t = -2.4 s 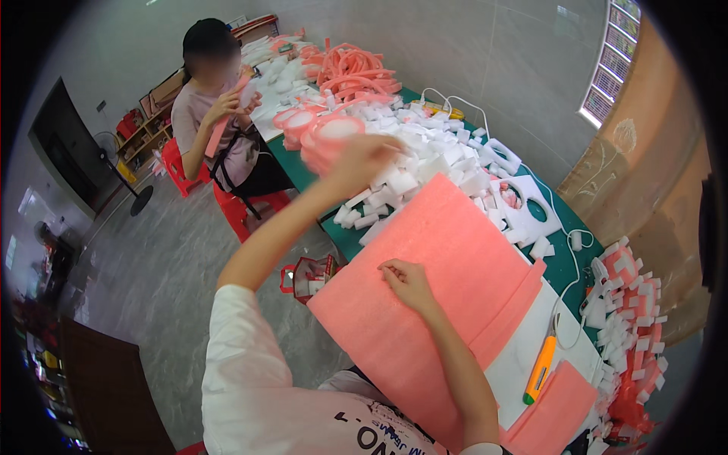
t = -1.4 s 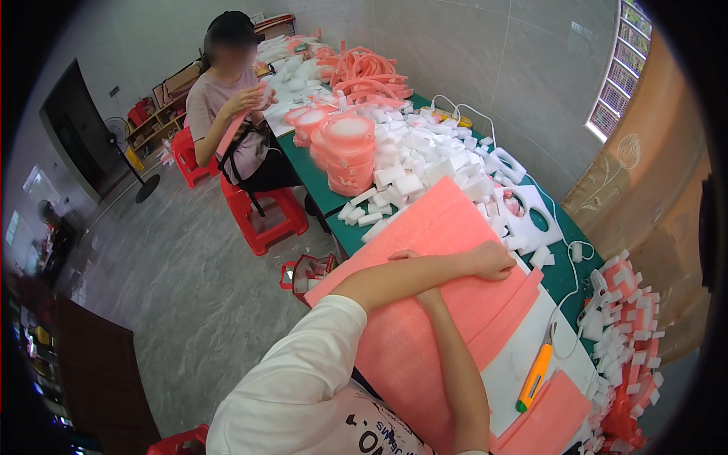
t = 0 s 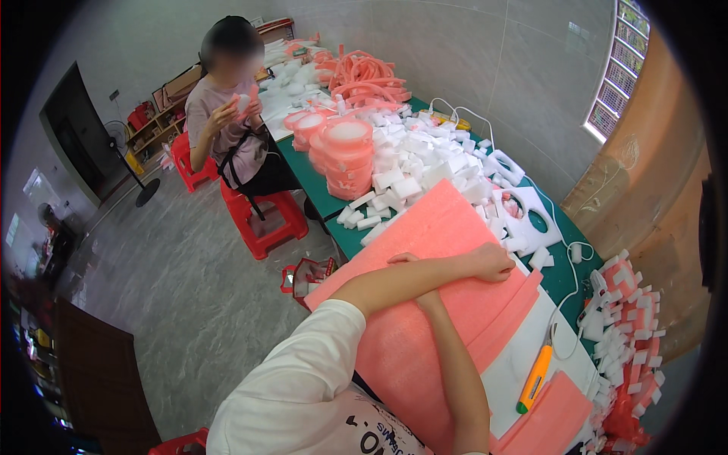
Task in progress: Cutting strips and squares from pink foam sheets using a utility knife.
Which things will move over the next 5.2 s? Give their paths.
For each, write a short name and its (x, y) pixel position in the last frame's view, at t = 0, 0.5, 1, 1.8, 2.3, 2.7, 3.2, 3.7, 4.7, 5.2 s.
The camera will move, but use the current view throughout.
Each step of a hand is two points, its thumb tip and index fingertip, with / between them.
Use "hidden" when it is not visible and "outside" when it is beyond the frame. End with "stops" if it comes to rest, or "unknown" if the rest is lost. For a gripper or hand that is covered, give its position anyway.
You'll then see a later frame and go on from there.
long pink foam strip: (241, 107) (241, 107) (241, 107) (241, 107) (241, 107) (241, 107) (241, 107) (241, 107) (241, 116) (210, 132)
left hand: (506, 275)/(502, 270) (507, 274)/(502, 270) (507, 275)/(502, 270) (506, 275)/(501, 271) (506, 274)/(501, 271) (506, 275)/(501, 271) (506, 274)/(501, 271) (374, 83)/(373, 72) (240, 129)/(230, 111) (232, 118)/(230, 121)

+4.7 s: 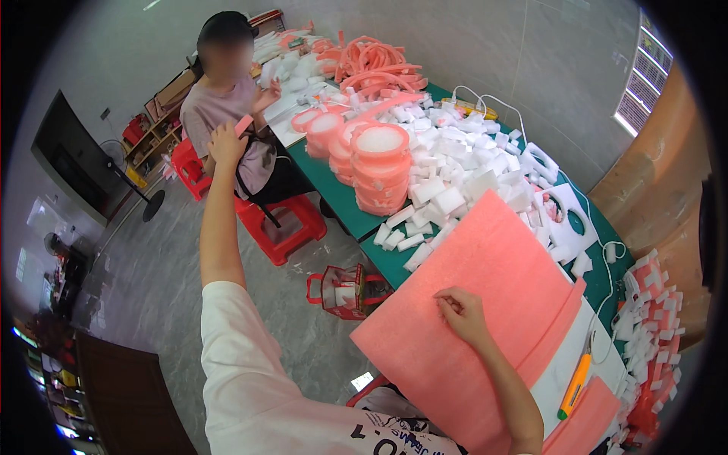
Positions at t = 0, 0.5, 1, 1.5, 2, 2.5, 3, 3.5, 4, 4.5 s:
long pink foam strip: (242, 125) (211, 148) (450, 69) (504, 275) (511, 257) (510, 215) (538, 330) (546, 322) (553, 334) (553, 333)
pink foam strip: (554, 333) (554, 333) (554, 333) (555, 326) hidden (428, 148) stops
left hand: (244, 140)/(229, 121) (232, 129)/(230, 132) (386, 145)/(388, 120) (477, 363)/(488, 364) (513, 333)/(519, 325) (505, 327)/(515, 318) (489, 372)/(505, 387) (497, 365)/(524, 371) (500, 378)/(534, 379) (561, 280)/(570, 262)
right hand: (441, 303)/(438, 298) (435, 303)/(432, 295) (438, 334)/(437, 326) (538, 341)/(561, 323) (665, 173)/(680, 170) (464, 203)/(465, 179) (570, 307)/(566, 321) (571, 286)/(580, 280) (556, 293)/(575, 280) (558, 294)/(575, 283)

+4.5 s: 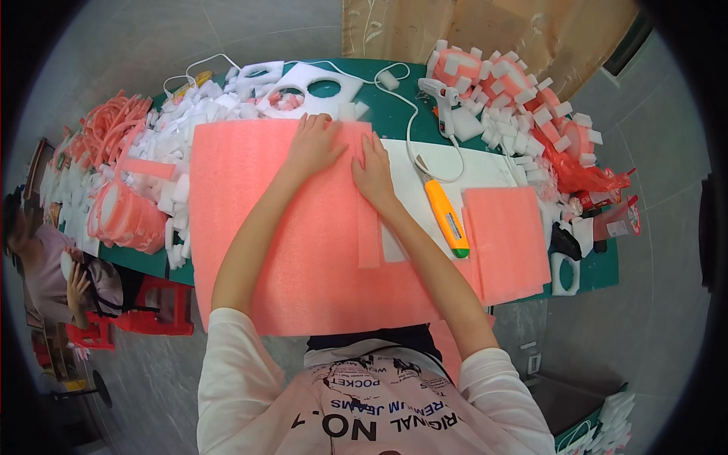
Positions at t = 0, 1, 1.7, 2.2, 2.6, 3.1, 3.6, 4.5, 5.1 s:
orange utility knife: (445, 214) (445, 214) (445, 214) (445, 214) (445, 214) (445, 214) (445, 214) (432, 205) (368, 165)
long pink foam strip: (366, 198) (368, 206) (372, 209) (377, 205) (372, 205) (370, 201) (372, 202) (370, 201) (315, 207)
left hand: (344, 147)/(340, 125) (343, 128)/(339, 123) (358, 122)/(354, 123) (364, 129)/(359, 124) (364, 128)/(363, 122) (364, 130)/(368, 124) (366, 165)/(365, 127) (374, 191)/(376, 165) (337, 177)/(338, 148)
right hand: (354, 159)/(365, 136) (350, 164)/(361, 140) (358, 167)/(365, 141) (381, 233)/(373, 202) (384, 240)/(369, 207) (373, 274)/(376, 227) (371, 277)/(384, 235) (436, 230)/(445, 200) (371, 184)/(383, 160)

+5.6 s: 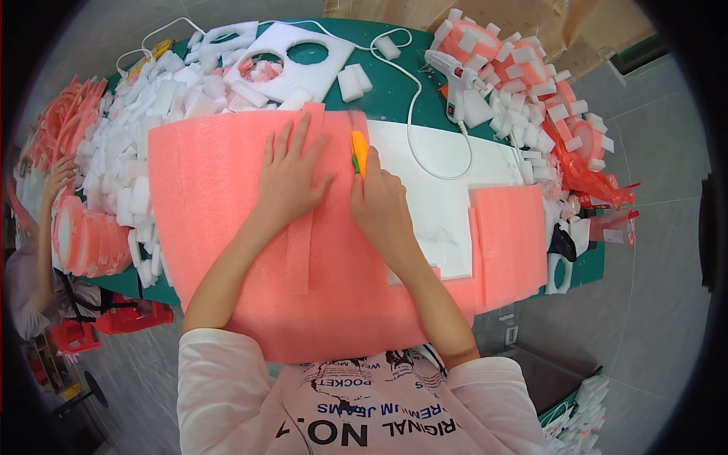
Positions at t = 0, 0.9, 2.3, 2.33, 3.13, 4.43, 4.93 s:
orange utility knife: (359, 154) (356, 146) (356, 143) (354, 143) (354, 156) (358, 191) (358, 197)
right hand: (359, 185)/(376, 150) (352, 183)/(373, 149) (349, 155)/(368, 168) (349, 154)/(367, 166) (348, 175)/(364, 181) (357, 210)/(375, 203) (367, 239)/(374, 199)

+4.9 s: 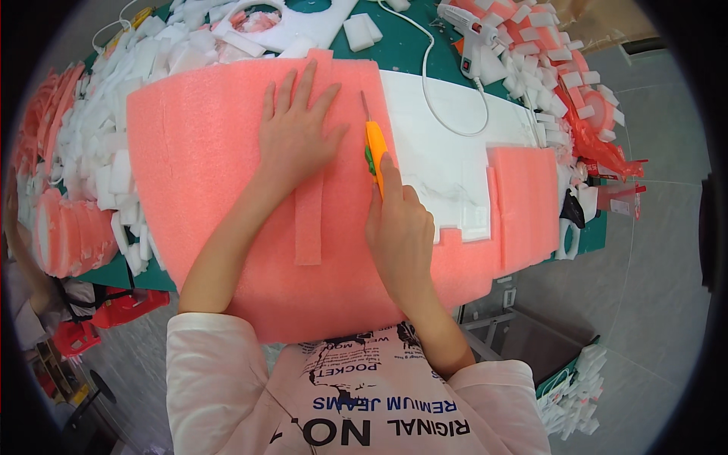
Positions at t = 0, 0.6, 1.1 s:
orange utility knife: (375, 151) (376, 159) (381, 172)
right hand: (384, 199)/(392, 155) (383, 216)/(386, 177) (383, 216)/(393, 184)

